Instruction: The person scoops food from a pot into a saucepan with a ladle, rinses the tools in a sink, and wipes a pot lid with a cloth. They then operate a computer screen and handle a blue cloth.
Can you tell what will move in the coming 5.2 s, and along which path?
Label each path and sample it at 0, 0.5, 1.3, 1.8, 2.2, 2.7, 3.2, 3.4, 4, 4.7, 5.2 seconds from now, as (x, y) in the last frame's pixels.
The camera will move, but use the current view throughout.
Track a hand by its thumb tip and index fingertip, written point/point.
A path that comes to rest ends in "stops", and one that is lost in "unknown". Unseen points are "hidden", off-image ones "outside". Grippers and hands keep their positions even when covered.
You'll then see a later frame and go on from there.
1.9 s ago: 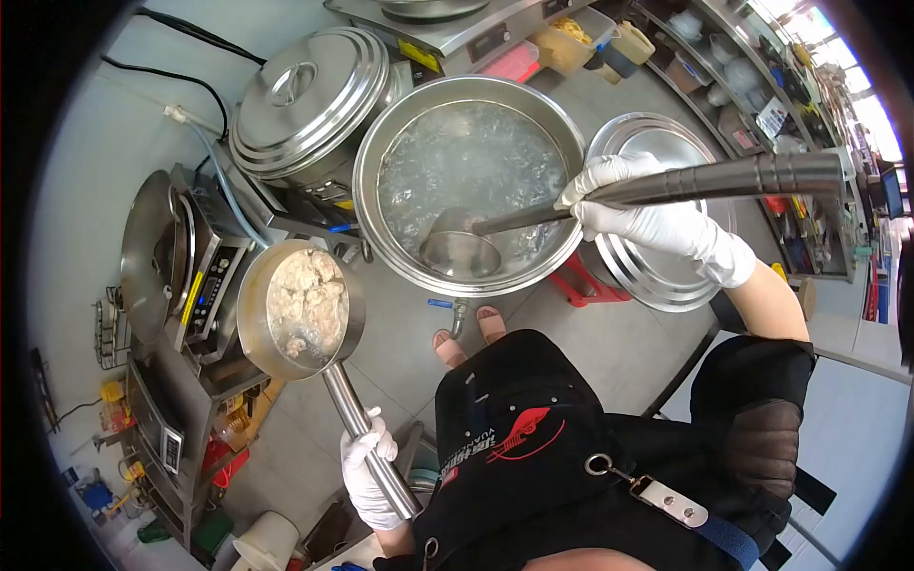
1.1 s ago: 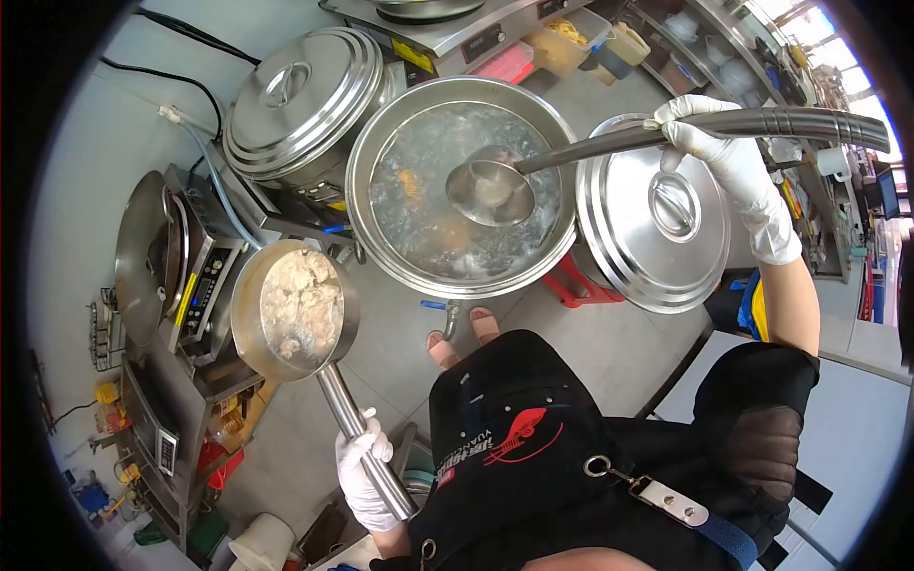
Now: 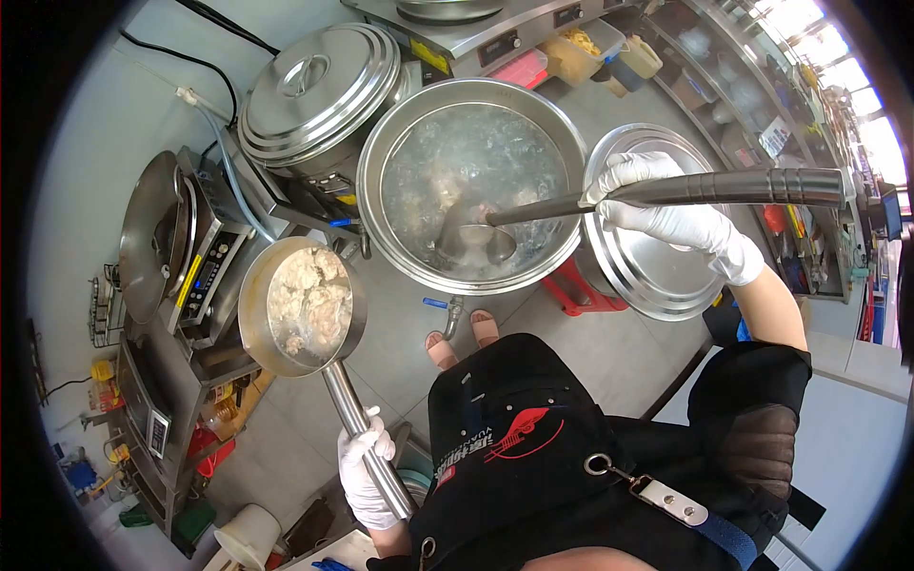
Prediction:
steel saucepan: (303, 307) (302, 305) (278, 355) (208, 460) (202, 504) (211, 551) (192, 556) (186, 555) (172, 556) (150, 540) (149, 520)
long-handled steel ladle: (621, 197) (644, 158) (339, 499) outside (186, 529) (175, 534) (164, 547) (159, 544) (156, 548) (136, 523) (137, 524)
left hand: (370, 434)/(371, 410) (370, 436)/(372, 411) (358, 466)/(362, 446) (285, 541)/(286, 523) (265, 551)/(264, 536) (236, 555)/(235, 547) (208, 558)/(209, 553) (198, 557)/(200, 552) (184, 560)/(185, 557) (161, 545)/(163, 544) (166, 537)/(165, 537)
right hand: (608, 214)/(595, 202) (661, 150)/(650, 148) (402, 560)/(425, 540) outside (203, 541)/(191, 541) (176, 534)/(170, 528) (164, 546)/(162, 544) (158, 543)/(160, 541) (156, 549)/(157, 547) (138, 525)/(137, 525) (140, 529)/(139, 527)

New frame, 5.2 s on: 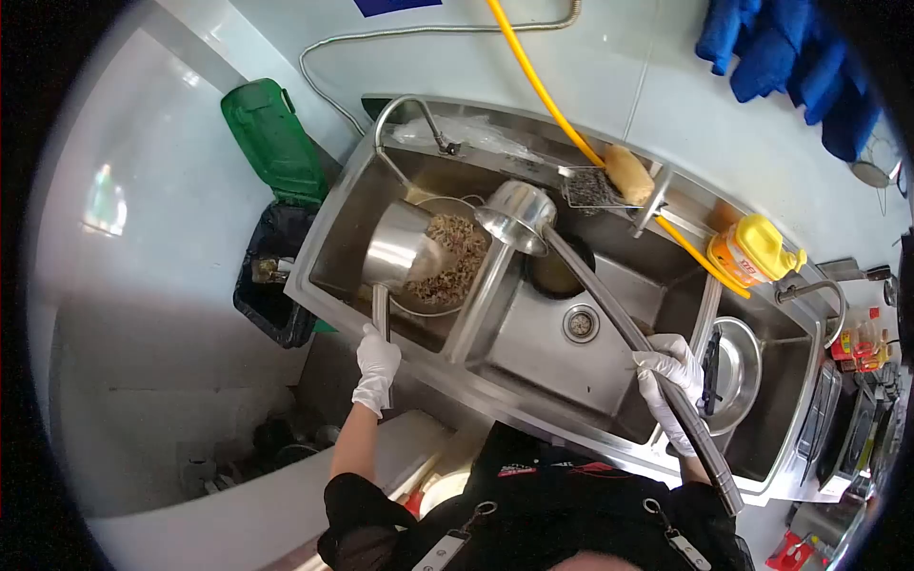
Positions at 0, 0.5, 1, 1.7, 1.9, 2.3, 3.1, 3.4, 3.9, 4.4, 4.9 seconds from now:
steel saucepan: (401, 246) (370, 230) (391, 225) (466, 259) (476, 276) (573, 306) (602, 321) stops
long-handled steel ladle: (621, 323) (495, 246) (476, 270) (566, 335) (585, 347) (651, 381) (688, 405) (676, 401) (661, 374) (665, 365) (676, 403)
left hand: (388, 345)/(373, 334) (397, 309)/(397, 308) (415, 292)/(422, 290) (464, 364)/(469, 354) (489, 385)/(491, 374) (569, 413)/(566, 403) (589, 386)/(588, 391) (580, 389)/(577, 392) (583, 389)/(579, 392) stops
right hand: (640, 372)/(639, 362) (514, 262)/(511, 257) (489, 275)/(485, 268) (659, 219)/(664, 194) (658, 226)/(660, 208) (703, 399)/(677, 405) (698, 419)/(698, 429) (684, 430)/(684, 420) (687, 442)/(688, 405) (690, 431)/(693, 397) (700, 440)/(684, 431)

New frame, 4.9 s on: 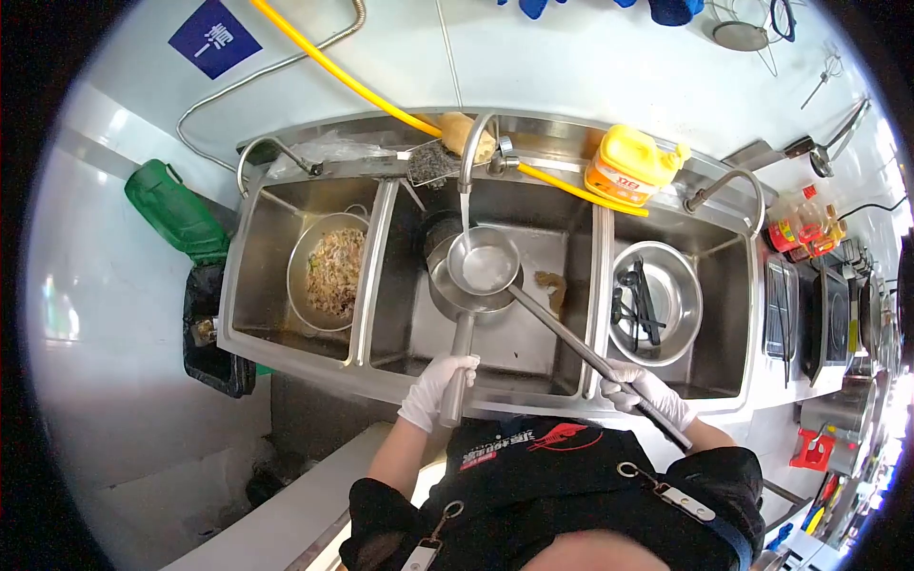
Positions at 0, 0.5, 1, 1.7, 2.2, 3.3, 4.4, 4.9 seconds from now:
steel saucepan: (468, 284) (457, 264) (464, 275) (400, 301) (393, 302) (504, 261) (450, 308) (454, 317)
long-handled steel ladle: (571, 340) (589, 321) (604, 312) (571, 335) (565, 337) (611, 309) (613, 332) (586, 378)
left hand: (476, 360)/(478, 362) (459, 354)/(465, 349) (467, 361)/(466, 362) (415, 405)/(396, 399) (412, 410)/(393, 403) (482, 355)/(489, 350) (431, 410)/(419, 401) (486, 386)/(488, 382)
right hand: (613, 371)/(594, 366) (618, 386)/(611, 345) (627, 379)/(625, 339) (603, 391)/(595, 354) (606, 373)/(584, 368) (631, 390)/(634, 348) (641, 409)/(646, 369) (626, 413)/(602, 397)

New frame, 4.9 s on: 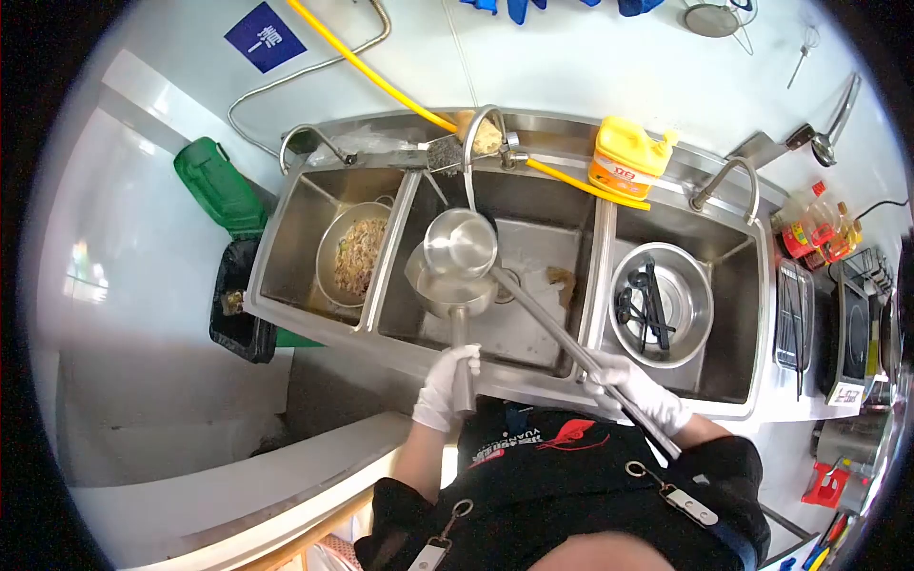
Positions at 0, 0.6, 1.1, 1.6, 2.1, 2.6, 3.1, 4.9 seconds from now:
steel saucepan: (451, 283) (467, 244) (485, 242) (476, 253) (458, 267) (434, 284) (449, 276) hidden
long-handled steel ladle: (560, 335) (544, 308) (537, 297) (534, 307) (554, 316) (594, 319) (564, 352) hidden
left hand: (475, 349)/(479, 349) (483, 321)/(490, 316) (488, 324)/(494, 318) (476, 343)/(480, 334) (474, 354)/(481, 349) (454, 385)/(446, 379) (424, 392)/(404, 375) unknown
right hand: (597, 372)/(579, 360) (551, 237)/(555, 229) (523, 166)/(533, 164) (540, 242)/(543, 260) (577, 357)/(577, 336) (632, 365)/(626, 337) (598, 385)/(591, 356) unknown

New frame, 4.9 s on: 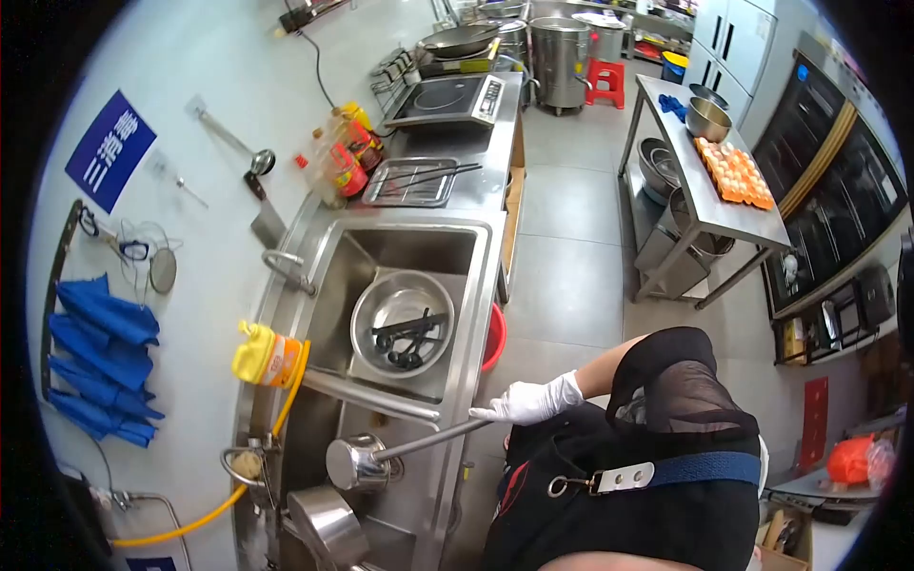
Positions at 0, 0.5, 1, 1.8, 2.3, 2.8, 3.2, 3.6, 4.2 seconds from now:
steel saucepan: hidden (331, 529) (409, 311) (556, 43) (568, 27) (563, 10) outside outside outside
long-handled steel ladle: hidden (454, 417) (556, 236) (619, 79) (612, 54) (600, 30) (597, 15) (593, 13) (573, 12)

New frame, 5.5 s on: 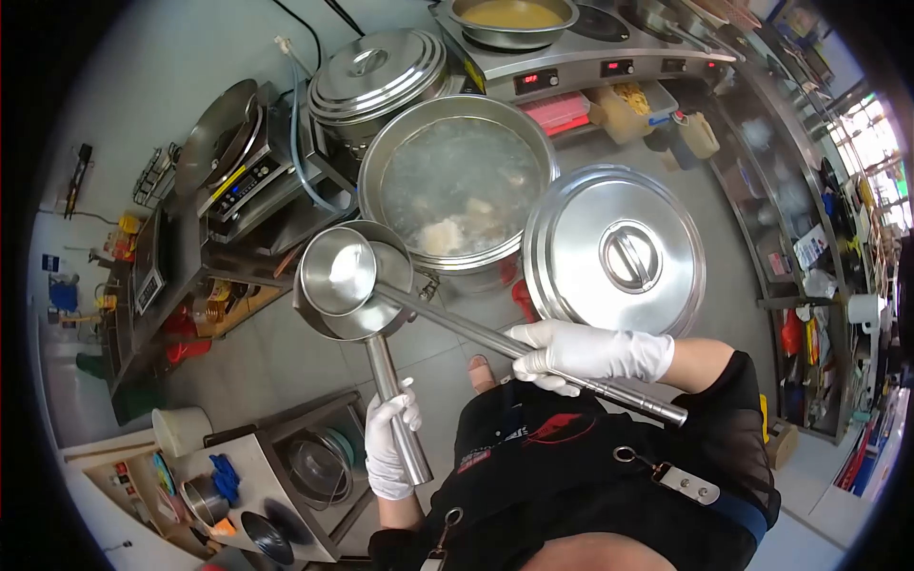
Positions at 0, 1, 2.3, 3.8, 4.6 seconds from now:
steel saucepan: (354, 283) (359, 307) (350, 303) stops
long-handled steel ladle: (493, 340) (549, 243) (544, 228) (515, 232) (558, 210)
right hand: (524, 372)/(505, 358) (594, 287)/(585, 250) (588, 265)/(571, 239) (549, 255)/(531, 232) (605, 241)/(585, 225)

